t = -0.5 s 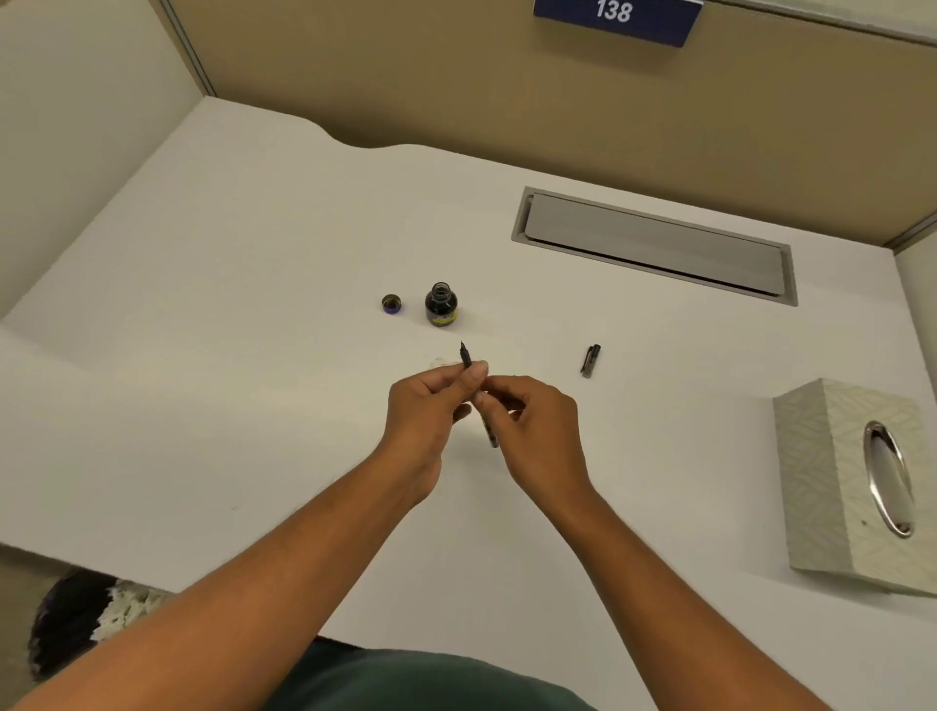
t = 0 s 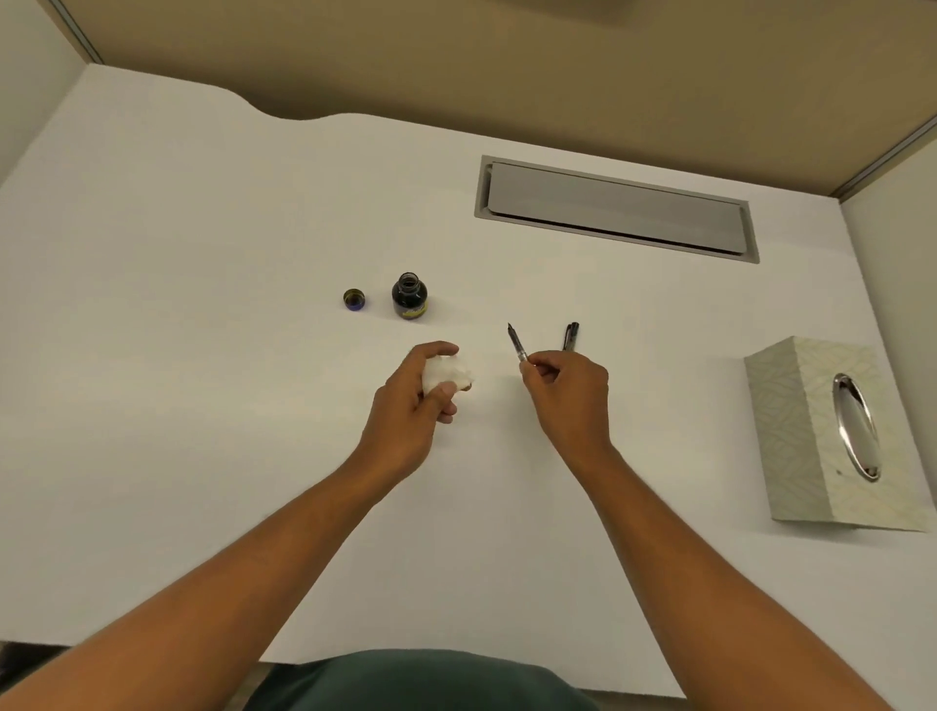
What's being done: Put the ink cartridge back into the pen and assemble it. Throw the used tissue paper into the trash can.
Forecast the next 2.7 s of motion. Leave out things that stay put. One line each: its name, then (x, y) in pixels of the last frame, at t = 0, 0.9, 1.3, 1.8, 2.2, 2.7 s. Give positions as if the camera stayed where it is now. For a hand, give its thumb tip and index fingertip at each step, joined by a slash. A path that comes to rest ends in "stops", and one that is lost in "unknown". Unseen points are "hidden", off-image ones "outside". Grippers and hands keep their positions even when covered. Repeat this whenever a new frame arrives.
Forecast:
crumpled white tissue: (447, 374) (458, 379) (448, 410) (241, 533) outside outside
left hand: (444, 382)/(455, 351) (452, 390)/(443, 366) (439, 417)/(440, 395) (245, 529)/(240, 514) outside outside
right hand: (529, 364)/(526, 377) (506, 350)/(504, 344) (459, 407)/(456, 394) (262, 510)/(252, 515) outside outside

